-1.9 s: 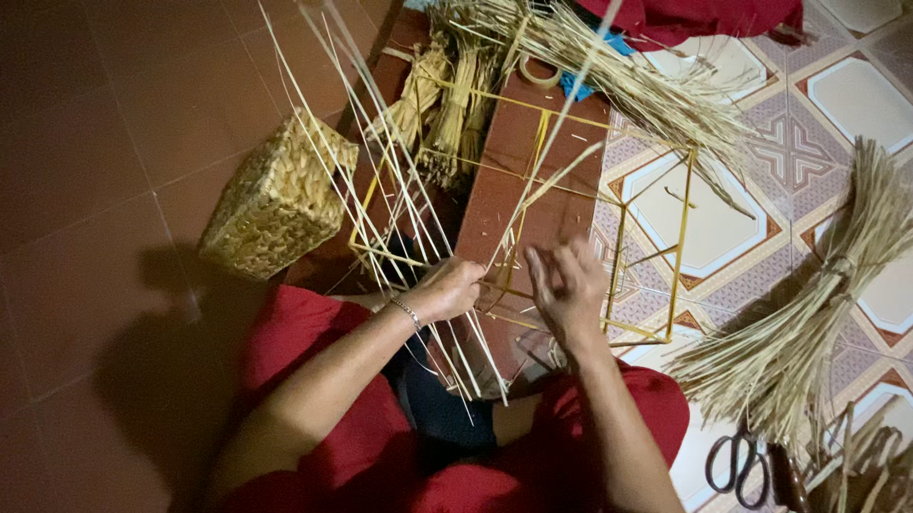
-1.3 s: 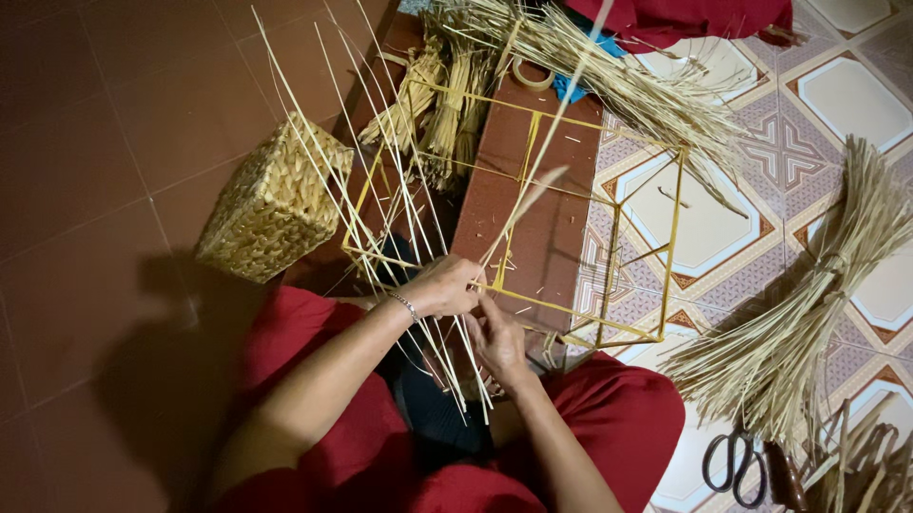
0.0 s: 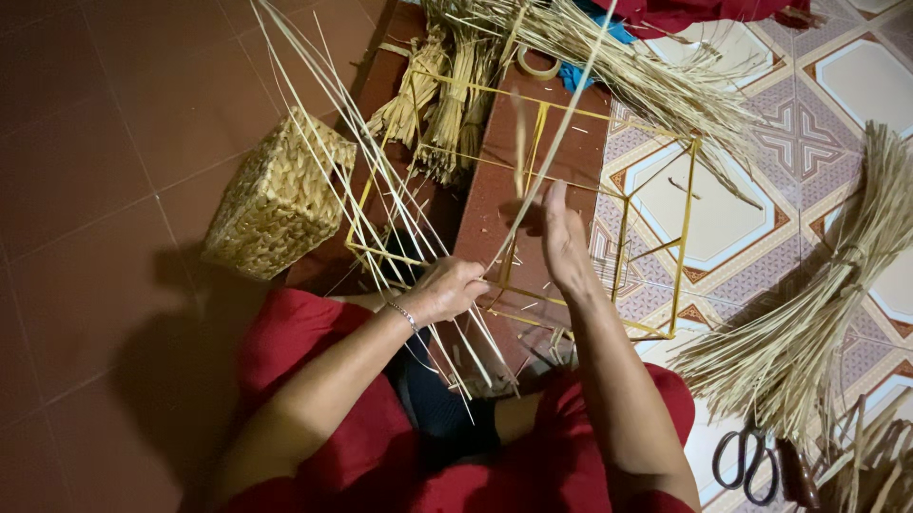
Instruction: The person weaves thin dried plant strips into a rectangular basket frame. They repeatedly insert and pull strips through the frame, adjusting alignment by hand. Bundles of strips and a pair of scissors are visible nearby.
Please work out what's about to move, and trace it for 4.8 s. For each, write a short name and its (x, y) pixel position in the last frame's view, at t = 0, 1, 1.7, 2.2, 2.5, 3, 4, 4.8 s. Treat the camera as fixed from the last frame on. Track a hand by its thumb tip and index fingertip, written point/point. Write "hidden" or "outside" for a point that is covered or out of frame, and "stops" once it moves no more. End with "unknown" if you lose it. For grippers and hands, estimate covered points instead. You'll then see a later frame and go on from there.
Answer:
flat tan binding strip: (519, 150) (563, 318) (511, 226) (494, 295) (492, 296) (526, 295) (517, 304) (542, 286)
thin pale reed strip: (561, 131) (519, 120) (563, 227) (556, 136) (538, 138) (513, 130) (467, 154) (466, 146)
left hand: (488, 283)/(475, 288) (496, 285)/(493, 267) (488, 290)/(488, 290) (491, 285)/(489, 286) (492, 289)/(492, 288) (488, 284)/(490, 276) (485, 292)/(503, 294) (508, 297)/(522, 289)
right hand: (566, 188)/(509, 206) (587, 275)/(572, 289) (539, 205)/(515, 234) (504, 314)/(505, 310) (486, 319)/(486, 318) (551, 294)/(559, 301) (517, 334)/(525, 312) (549, 265)/(569, 264)

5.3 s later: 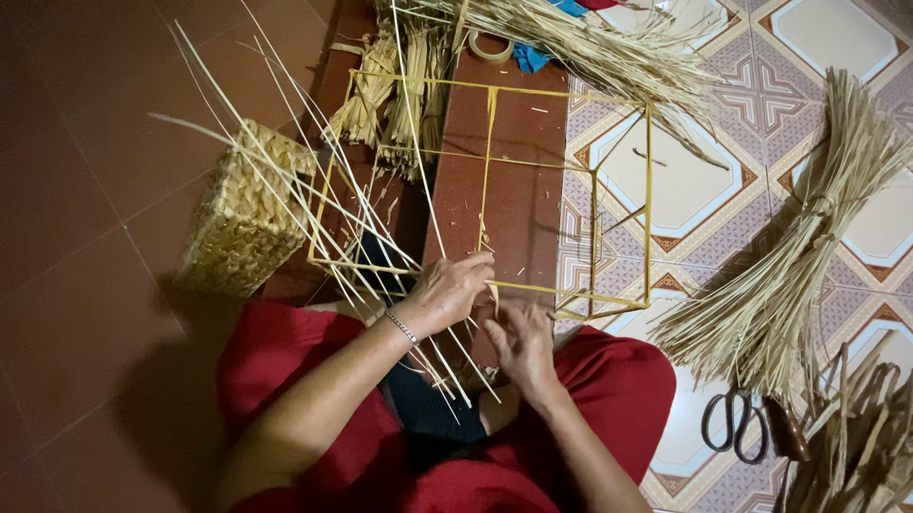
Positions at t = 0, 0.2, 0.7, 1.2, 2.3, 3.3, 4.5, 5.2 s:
yellow rectangular wire basket frame: (482, 188) (482, 188) (483, 186) (508, 194) (528, 180) (500, 183) stops
flat tan binding strip: (494, 295) (495, 295) (507, 269) (498, 299) (534, 295) (518, 274) (498, 289) (527, 283)
thin pale reed strip: (417, 143) (415, 142) (419, 140) (428, 89) (415, 136) stops
thin pale reed strip: hidden hidden hidden hidden hidden (540, 360) (481, 140) (484, 137)
left hand: (475, 280)/(484, 278) (476, 287)/(492, 256) (480, 281)/(485, 281) (485, 283)/(487, 280) (495, 272)/(495, 264) (562, 367)/(562, 365) (495, 223)/(503, 220) (499, 256)/(495, 257)
right hand: (492, 324)/(500, 305) (497, 322)/(500, 312) (523, 260)/(529, 251) (492, 315)/(503, 323) (656, 345)/(653, 354) (463, 437)/(467, 441) (494, 308)/(500, 301) (529, 300)/(530, 290)

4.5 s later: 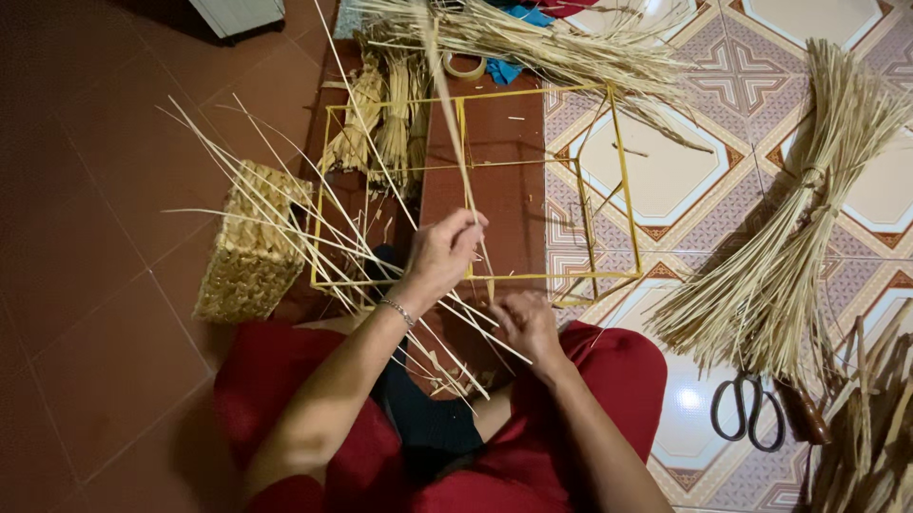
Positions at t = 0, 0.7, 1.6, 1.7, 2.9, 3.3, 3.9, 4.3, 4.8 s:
flat tan binding strip: (491, 291) (506, 283) (488, 290) (491, 239) (493, 297) (490, 288) (514, 280) (515, 266) (504, 285)
thin pale reed strip: (458, 150) (459, 147) (470, 180) (465, 183) (458, 159) (483, 144) (481, 137) (492, 142) (534, 157)
left hand: (479, 228)/(486, 223) (488, 259)/(486, 260) (494, 281)/(499, 273) (495, 280)/(499, 271) (498, 279)/(497, 276) (500, 268)/(498, 277) (487, 279)/(495, 263) (497, 279)/(501, 270) (494, 288)/(502, 285)
right hand: (495, 309)/(500, 302) (520, 298)/(518, 289) (510, 300)/(515, 299) (506, 303)/(511, 299) (489, 303)/(495, 300) (489, 304)/(494, 300) (524, 290)/(530, 286) (521, 250)/(537, 245) (508, 302)/(518, 292)

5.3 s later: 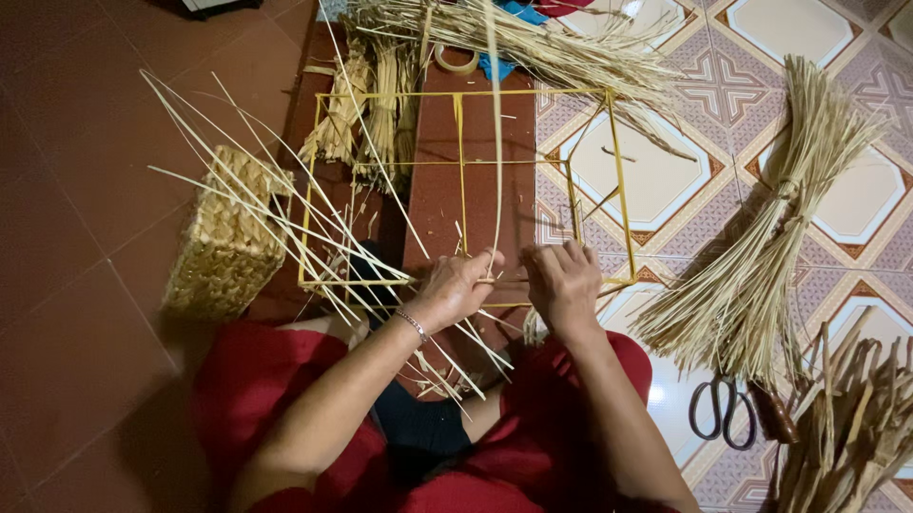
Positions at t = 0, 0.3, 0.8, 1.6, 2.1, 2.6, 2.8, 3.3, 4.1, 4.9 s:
flat tan binding strip: (509, 274) (508, 269) (502, 288) (500, 303) (495, 295) (500, 269) (500, 269) (500, 269) (500, 269) (500, 300)
thin pale reed strip: (498, 143) (526, 144) (514, 148) (473, 124) (487, 117) (474, 146) stops
thin pale reed strip: hidden hidden hidden hidden hidden (603, 370) (547, 379) (537, 348) (282, 207) (509, 177)
left hand: (489, 285)/(499, 264) (496, 283)/(501, 275) (493, 286)/(496, 281) (475, 280)/(492, 271) (481, 281)/(491, 270) (507, 295)/(515, 279) (556, 353)/(555, 350) (514, 378)/(513, 372) (381, 239)/(383, 236) (502, 257)/(500, 253)
right hand: (520, 262)/(532, 259) (511, 248)/(523, 241) (506, 300)/(510, 301) (637, 316)/(638, 317) (658, 324)/(656, 333) (585, 398)/(576, 396) (497, 427)/(494, 427) (467, 431)/(468, 432) (539, 310)/(530, 304) (519, 317)/(516, 324)

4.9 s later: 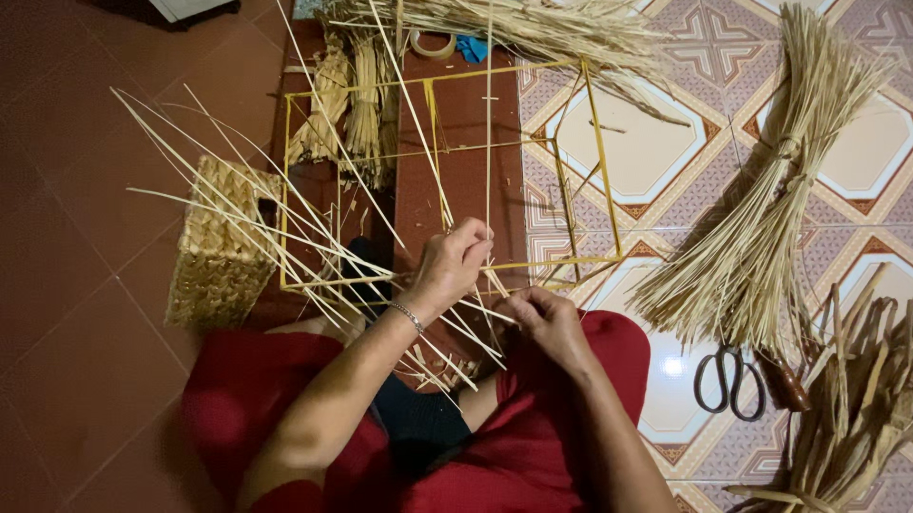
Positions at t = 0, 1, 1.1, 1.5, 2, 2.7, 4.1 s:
flat tan binding strip: (496, 284) (509, 273) (508, 268) (506, 241) (496, 228) (486, 284) (524, 274)
thin pale reed strip: (489, 157) (458, 168) (460, 163) (501, 153) (480, 151) (464, 143) (479, 147)
left hand: (489, 240)/(487, 237) (490, 276)/(486, 266) (490, 276)/(486, 271) (490, 269)/(490, 269) (491, 269)/(497, 265) (487, 269)/(489, 268) (480, 274)/(488, 258)
right hand: (514, 301)/(512, 307) (536, 263)/(533, 258) (535, 258)/(530, 252) (515, 234)/(505, 221) (506, 291)/(505, 279) (479, 297)/(492, 295) (523, 286)/(521, 262)

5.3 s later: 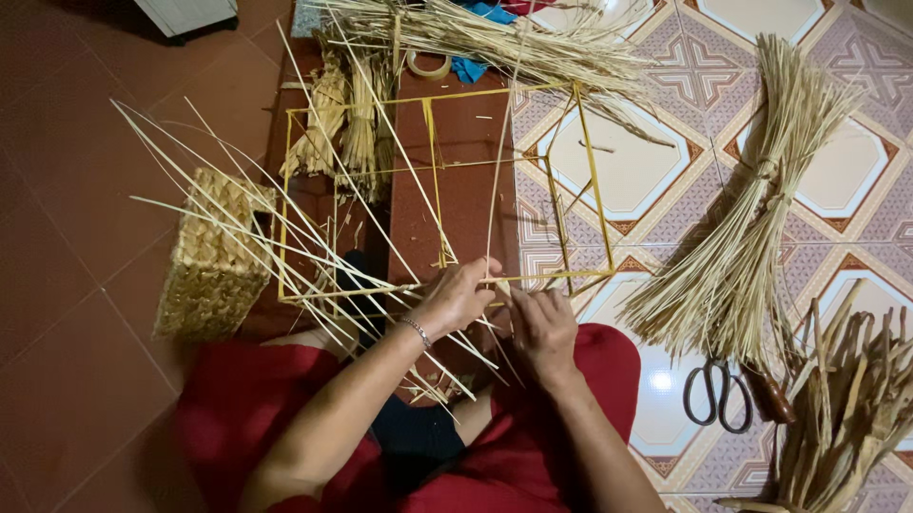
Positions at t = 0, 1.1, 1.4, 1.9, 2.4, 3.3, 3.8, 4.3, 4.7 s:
flat tan binding strip: (504, 289) (507, 288) (510, 284) (511, 290) (518, 290) (519, 280) (509, 279) (530, 272) (493, 291)
thin pale reed strip: (498, 164) (494, 172) (483, 147) (458, 125) (451, 122) (463, 116) (458, 119) (453, 127) (458, 140)
thin pale reed strip: hidden hidden hidden hidden hidden (533, 340) (531, 313) (534, 304) (544, 266)
left hand: (490, 292)/(497, 276) (482, 278)/(486, 272) (491, 278)/(506, 268) (491, 276)/(504, 269) (497, 276)/(507, 270) (516, 303)/(514, 302) (494, 323)/(490, 325) (489, 321)/(482, 319) (469, 306)/(467, 308)
right hand: (511, 301)/(516, 288) (513, 296)/(522, 294) (513, 294)/(524, 295) (687, 323)/(691, 327) (689, 351)/(699, 351) (468, 399)/(476, 400) (419, 417)/(433, 407) (520, 289)/(523, 267) (501, 290)/(500, 296)

